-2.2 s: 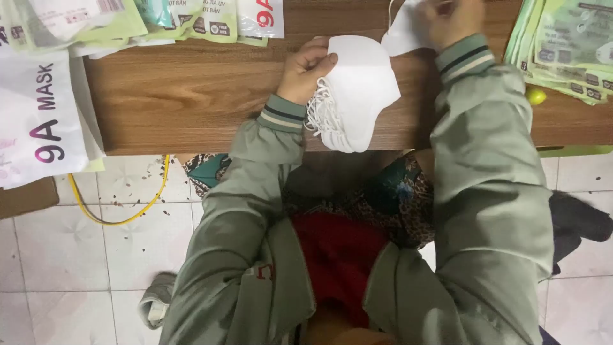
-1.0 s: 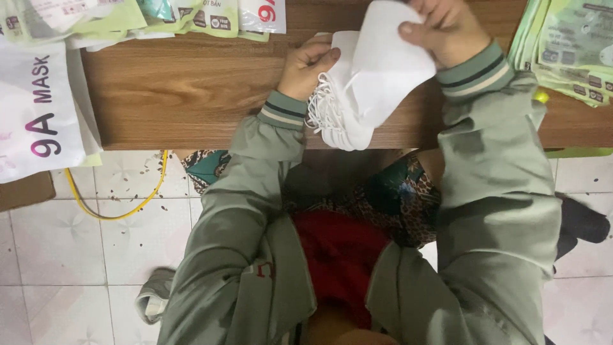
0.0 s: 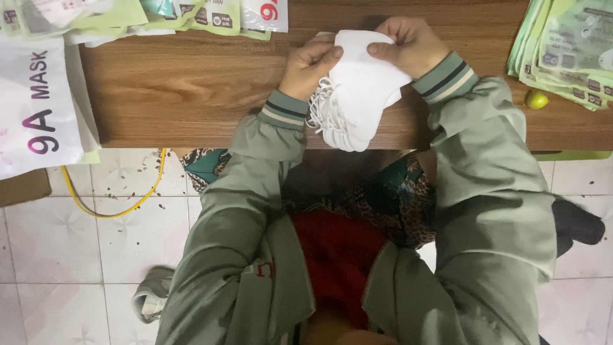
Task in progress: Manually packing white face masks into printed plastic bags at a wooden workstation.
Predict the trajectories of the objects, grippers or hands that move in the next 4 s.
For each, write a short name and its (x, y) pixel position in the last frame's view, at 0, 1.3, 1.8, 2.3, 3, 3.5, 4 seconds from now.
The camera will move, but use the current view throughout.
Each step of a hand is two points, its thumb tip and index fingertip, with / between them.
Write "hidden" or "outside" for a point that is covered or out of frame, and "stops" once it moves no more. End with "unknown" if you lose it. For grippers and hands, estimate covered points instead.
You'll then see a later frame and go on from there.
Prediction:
thick stack of white face masks: (349, 100) (419, 31) stops
small stack of white face masks: (368, 77) (305, 55) (316, 63) (326, 73) (331, 82) (330, 84) (331, 88)
left hand: (341, 52)/(345, 48) (295, 36)/(296, 26) (300, 37)/(304, 30) (301, 43)/(301, 35) (309, 51)/(312, 48) (308, 51)/(311, 48) (310, 57)/(314, 54)
right hand: (366, 49)/(373, 46) (377, 84)/(368, 40) (357, 70)/(368, 35) (362, 66)/(369, 35) (361, 71)/(367, 44) (360, 86)/(365, 57) (453, 0)/outside

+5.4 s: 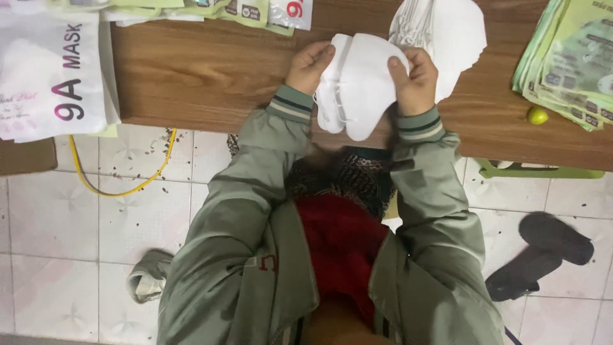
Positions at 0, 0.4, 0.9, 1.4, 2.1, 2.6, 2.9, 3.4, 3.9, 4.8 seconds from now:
small stack of white face masks: (335, 84) (348, 85) stops
white folded face mask: (370, 84) (354, 83) (350, 81) hidden hidden hidden hidden hidden hidden hidden
white folded face mask: hidden hidden hidden hidden (460, 38) (443, 50) (442, 49) (444, 48) (444, 47) (440, 53)
right hand: (392, 57)/(397, 55) (377, 56)/(381, 59) (370, 60)/(374, 46) (423, 58)/(440, 42) (435, 62)/(438, 55) (459, 37)/(472, 27) (438, 44)/(483, 15) (438, 49)/(476, 24) (439, 45)/(486, 10) (448, 40)/(481, 14)

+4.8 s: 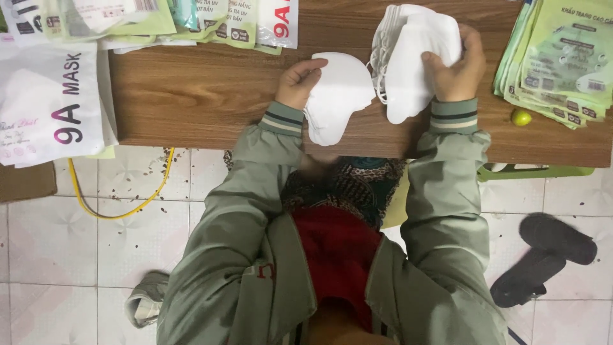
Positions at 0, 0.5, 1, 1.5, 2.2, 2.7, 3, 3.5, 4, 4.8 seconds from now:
small stack of white face masks: (338, 95) (338, 93) (327, 87) (332, 97) (334, 81) (325, 80) (331, 71) (380, 60) (372, 61) (360, 54)
white folded face mask: (421, 65) (419, 66) (373, 79) (340, 92) hidden hidden hidden hidden hidden hidden
white folded face mask: hidden hidden (338, 143) (338, 143) (343, 144) (361, 112) (385, 72) (388, 63) hidden hidden
left hand: (319, 70)/(325, 62) (320, 69)/(326, 62) (319, 66)/(325, 60) (320, 66)/(326, 66) (313, 62)/(321, 65) (310, 57)/(313, 58) (324, 38)/(331, 46) (368, 29)/(372, 34) (353, 36)/(356, 28) (340, 40)/(345, 26)
right hand: (427, 52)/(455, 28) (459, 46)/(459, 37) (400, 56)/(401, 56) (358, 64)/(360, 63) (336, 167)/(313, 131) (370, 104)/(375, 104) (400, 61)/(405, 45) (408, 44)/(404, 36) (440, 41)/(478, 3) (486, 13)/(491, 15)

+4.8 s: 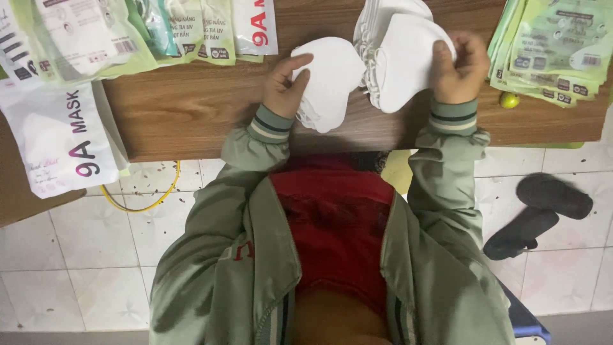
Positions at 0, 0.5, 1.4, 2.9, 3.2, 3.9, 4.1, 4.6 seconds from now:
small stack of white face masks: (328, 81) (314, 97) (316, 98) (315, 94) (304, 102) (322, 102) stops
white folded face mask: (410, 59) (351, 91) (344, 95) hidden hidden hidden hidden hidden
white folded face mask: hidden hidden hidden (362, 91) (334, 99) (329, 102) hidden hidden
left hand: (307, 71)/(310, 57) (314, 69)/(326, 62) (306, 68)/(312, 85) (306, 70)/(313, 70) (307, 74)/(314, 82) (313, 79)/(318, 73) (307, 77)/(312, 70) (307, 73)/(313, 70)
right hand: (441, 40)/(446, 41) (375, 61)/(380, 56) (372, 64)/(375, 66) (366, 70)/(374, 63) (336, 80)/(347, 73) (328, 87)/(333, 73) (368, 46)/(379, 48) (391, 55)/(415, 20)

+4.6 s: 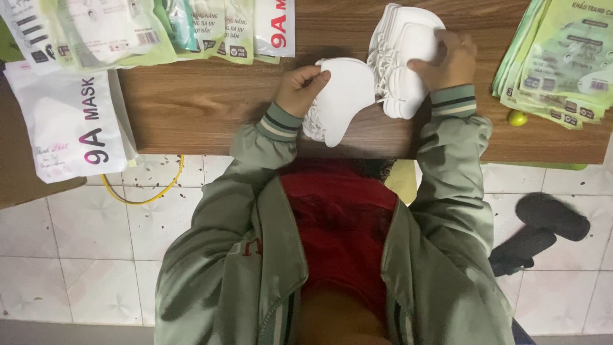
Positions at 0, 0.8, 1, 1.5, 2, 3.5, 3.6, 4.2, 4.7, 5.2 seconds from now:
small stack of white face masks: (339, 100) (342, 87) (342, 87) (339, 91) (337, 91) (341, 97) (340, 97) (343, 98) (342, 103) (338, 97)
white folded face mask: (414, 65) (414, 65) (414, 65) (414, 65) (413, 69) (353, 104) (352, 104) (347, 102) hidden hidden
left hand: (329, 74)/(334, 71) (333, 59)/(335, 56) (333, 61)/(336, 51) (320, 63)/(326, 62) (320, 66)/(327, 64) (334, 75)/(343, 68) (334, 74)/(344, 70) (333, 74)/(341, 71) (334, 90)/(343, 80) (323, 81)/(330, 72)
right hand: (410, 63)/(436, 31) (412, 62)/(448, 15) (410, 63)/(441, 23) (409, 65)/(442, 27) (424, 51)/(434, 45) (368, 66)/(370, 66) (368, 67)/(370, 66) (348, 83)/(363, 48) (387, 66)/(382, 63) (406, 59)/(440, 23)

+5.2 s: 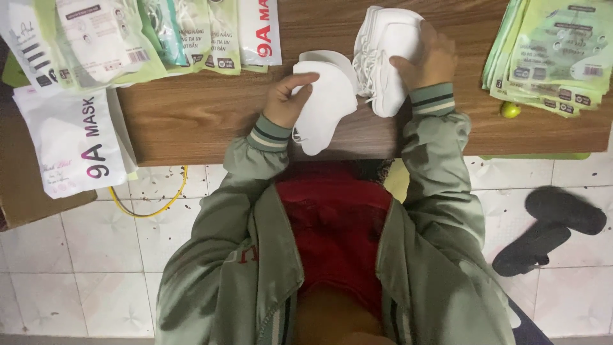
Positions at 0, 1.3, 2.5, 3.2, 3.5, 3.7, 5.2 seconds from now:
small stack of white face masks: (326, 101) (326, 101) (323, 97) (323, 106) (316, 103) (310, 105) (302, 82)
white folded face mask: (397, 63) (396, 64) (395, 72) (340, 107) (320, 92) (279, 75) hidden
left hand: (310, 86)/(316, 77) (311, 85)/(317, 84) (307, 80)/(307, 95) (318, 83)/(321, 99) (298, 80)/(301, 78) (237, 58)/(246, 57) (276, 62)/(283, 65)
right hand: (392, 59)/(423, 22) (394, 46)/(399, 36) (417, 39)/(423, 37) (342, 76)/(348, 71) (341, 67)/(342, 63) (334, 69)/(337, 59) (438, 26)/(440, 23)

